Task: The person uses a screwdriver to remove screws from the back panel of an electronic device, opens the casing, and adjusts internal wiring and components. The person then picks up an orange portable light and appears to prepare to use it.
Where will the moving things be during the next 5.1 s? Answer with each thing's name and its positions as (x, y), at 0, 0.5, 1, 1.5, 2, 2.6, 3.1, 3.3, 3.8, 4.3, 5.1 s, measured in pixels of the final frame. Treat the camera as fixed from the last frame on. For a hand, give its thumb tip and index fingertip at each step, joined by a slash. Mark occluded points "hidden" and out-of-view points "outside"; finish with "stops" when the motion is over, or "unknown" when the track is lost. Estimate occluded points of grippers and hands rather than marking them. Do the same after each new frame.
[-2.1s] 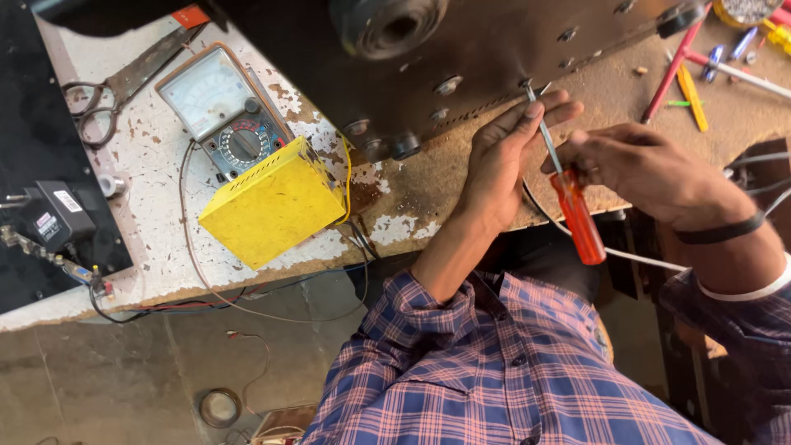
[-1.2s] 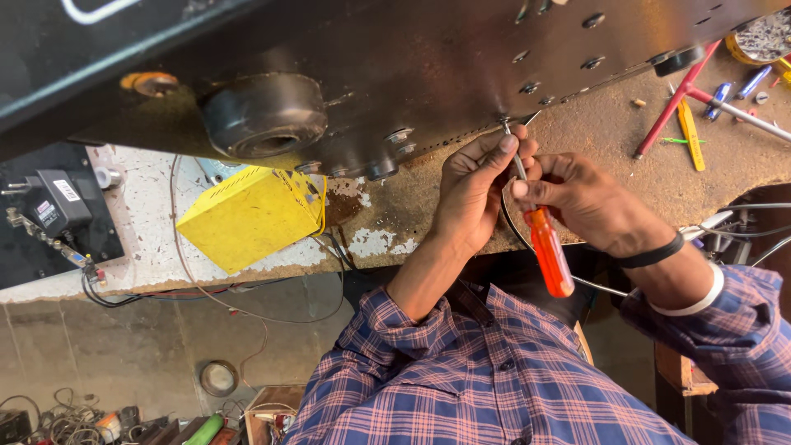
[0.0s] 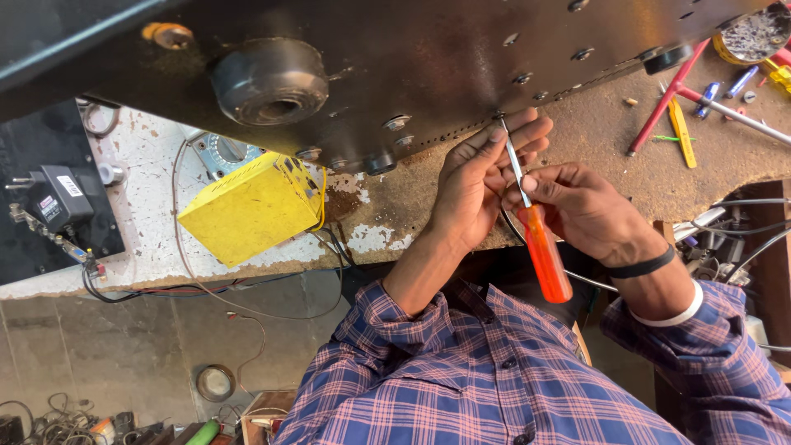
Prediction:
orange-handled screwdriver: (531, 216) (527, 221) (549, 248) (664, 302) (686, 305) (630, 195) (618, 209) (630, 200) (628, 199) (610, 181) (597, 180)
left hand: (495, 136)/(524, 123) (498, 129)/(523, 115) (485, 120)/(509, 112) (584, 128)/(596, 119) (567, 139)/(565, 137) (541, 155)/(550, 139) (564, 162)/(568, 144) (562, 167)/(569, 152) (568, 170)/(580, 163) (555, 172)/(568, 168) (561, 158)/(579, 149)
right hand: (531, 181)/(515, 187) (526, 182)/(511, 185) (537, 225)/(542, 237) (667, 280)/(663, 285) (712, 274)/(700, 285) (601, 174)/(604, 171) (590, 192)/(598, 191) (595, 188)/(611, 177) (597, 178)/(596, 170) (584, 179)/(580, 161) (579, 166)/(587, 154)

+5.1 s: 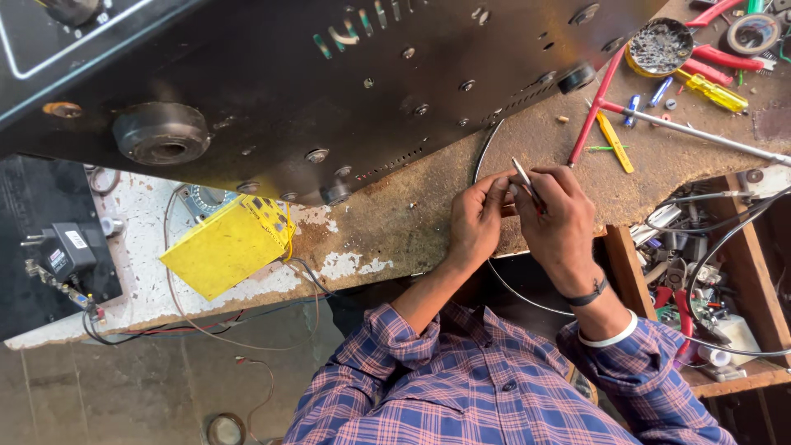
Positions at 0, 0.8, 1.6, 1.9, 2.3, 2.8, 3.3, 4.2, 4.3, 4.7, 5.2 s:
orange-handled screwdriver: (535, 198) (700, 119) (525, 208) (512, 215) (511, 214) (526, 207) (540, 203) (520, 206) (523, 205) (517, 208) (514, 197)
small metal screw: (463, 121) (463, 121) (463, 121) (463, 121) (472, 126) (483, 122) (496, 124) (476, 120) (476, 119) (474, 121) (477, 112)
left hand: (505, 181)/(523, 171) (508, 186)/(517, 166) (502, 144)/(520, 142) (473, 145)/(495, 128) (478, 142)/(496, 125) (481, 140)/(498, 131) (498, 149)/(505, 153) (491, 157)/(506, 141) (488, 159)/(506, 145) (489, 159)/(503, 144) (474, 143)/(478, 139)
right hand: (518, 187)/(521, 176) (673, 122)/(682, 134) (525, 221)/(514, 204) (531, 234)/(509, 216) (541, 226)/(498, 221) (538, 234)/(553, 206) (563, 236)/(568, 208) (536, 248)/(531, 212) (535, 244)/(545, 207) (517, 248)/(527, 211) (554, 217)/(543, 189)

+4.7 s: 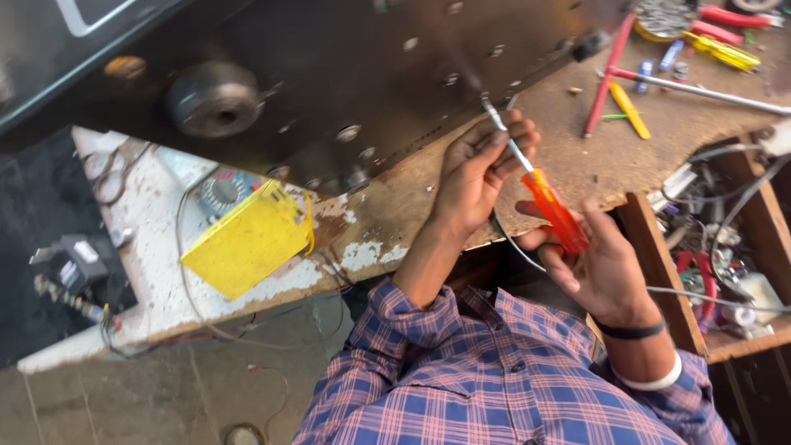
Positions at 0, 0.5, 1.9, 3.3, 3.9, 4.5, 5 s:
orange-handled screwdriver: (535, 182) (531, 171) (509, 186) (654, 243) (591, 226) (505, 149) (511, 139)
small metal screw: (497, 51) (497, 51) (497, 51) (497, 51) (497, 51) (497, 51) (442, 33)
left hand: (501, 135)/(513, 119) (483, 122)/(486, 117) (472, 109)/(486, 110) (583, 101)/(572, 109) (611, 127)/(616, 126) (462, 64)/(481, 41) (458, 60)/(474, 37)
right hand: (541, 222)/(546, 184) (578, 185)/(561, 160) (507, 150)/(502, 174) (658, 208)/(648, 211) (610, 187)/(588, 187) (505, 168)/(507, 118) (533, 149)/(502, 121)

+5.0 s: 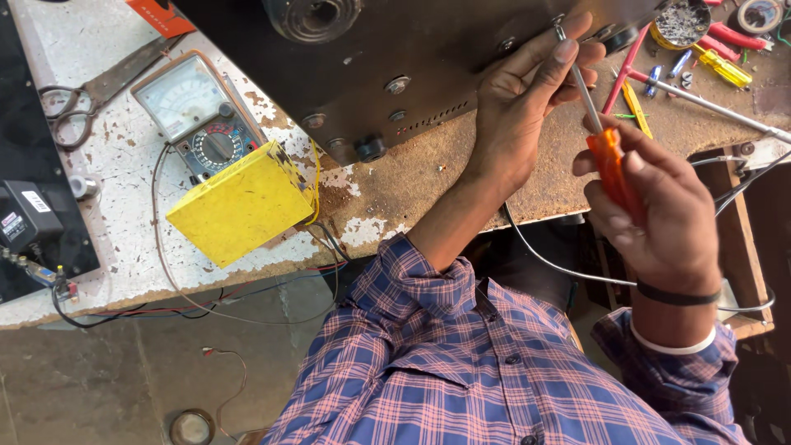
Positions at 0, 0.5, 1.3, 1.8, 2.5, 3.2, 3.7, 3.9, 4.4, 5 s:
orange-handled screwdriver: (603, 145) (620, 138) (619, 141) (622, 140) (627, 130) (635, 141) (632, 155) (637, 158) (628, 156) (616, 155)
small metal screw: (557, 21) (566, 18) (567, 20) (565, 22) (558, 17) (558, 23) (548, 33) (553, 35) (540, 36) (539, 41)
left hand: (566, 53)/(578, 32) (575, 50)/(585, 31) (580, 56)/(589, 59) (575, 54)/(592, 51) (587, 70)/(596, 78) (568, 76)/(589, 53) (561, 66)/(581, 47) (564, 63)/(593, 39) (536, 39)/(567, 30) (538, 39)/(569, 30)
right hand: (635, 157)/(597, 124) (663, 141)/(596, 135) (646, 158)/(598, 143) (596, 186)/(621, 158) (631, 182)/(690, 133) (634, 213)/(704, 164) (626, 220)/(691, 176) (632, 210)/(672, 183) (625, 202)/(683, 170) (610, 194)/(658, 162)

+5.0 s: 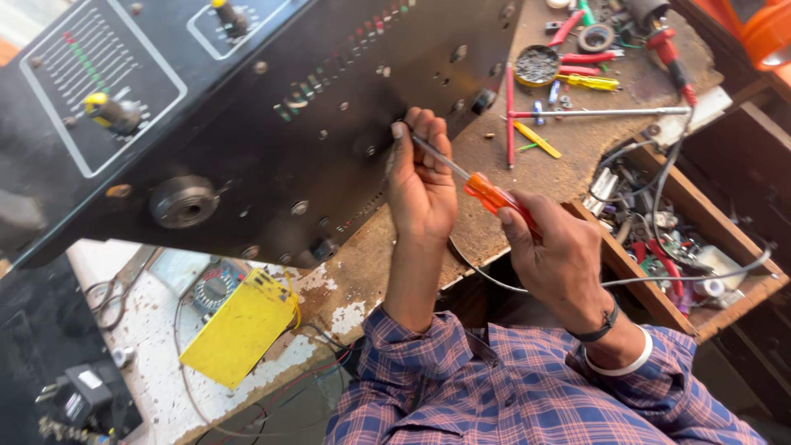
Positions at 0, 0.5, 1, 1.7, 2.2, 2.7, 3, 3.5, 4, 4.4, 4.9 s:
orange-handled screwdriver: (478, 187) (483, 187) (481, 190) (528, 207) (571, 191) (465, 192) stops
small metal screw: (403, 126) (406, 126) (407, 131) (396, 126) (396, 126) (396, 126) (397, 113) (426, 170) (452, 219) hidden hidden
left hand: (393, 130)/(413, 115) (398, 129)/(418, 114) (394, 131)/(415, 115) (410, 137)/(426, 122) (399, 150)/(415, 132) (403, 213)/(410, 197) (407, 213)/(413, 197) (413, 212)/(416, 192) (449, 215)/(452, 195) (452, 220)/(468, 201) (454, 217)/(455, 193)
right hand: (493, 215)/(509, 180) (495, 213)/(509, 187) (489, 222)/(520, 181) (546, 228)/(569, 206) (573, 210)/(587, 200) (451, 179)/(454, 162) (392, 127)/(403, 111) (430, 191)/(435, 179) (458, 213)/(457, 204) (462, 223)/(453, 205) (552, 112)/(539, 116)

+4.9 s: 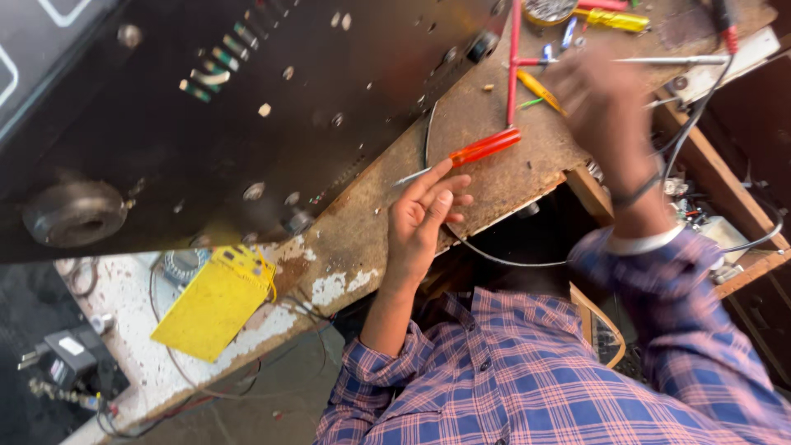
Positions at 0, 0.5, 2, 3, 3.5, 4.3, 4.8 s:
orange-handled screwdriver: (457, 159) (462, 157) (439, 194) (438, 181) (438, 186) (508, 182) (428, 196)
small metal screw: (337, 119) (337, 119) (348, 111) (345, 115) (346, 110) stops
left hand: (446, 191)/(450, 161) (402, 188)/(405, 171) (381, 138)/(397, 147) (376, 136)/(392, 119) (374, 125)/(390, 128) (431, 107)/(448, 105) (366, 137)/(391, 120)
right hand: (572, 70)/(556, 74) (492, 173)/(488, 134) (454, 221)/(454, 229) (478, 216)/(457, 179) (449, 232)/(427, 225) (447, 182)/(442, 195) (388, 142)/(373, 164)

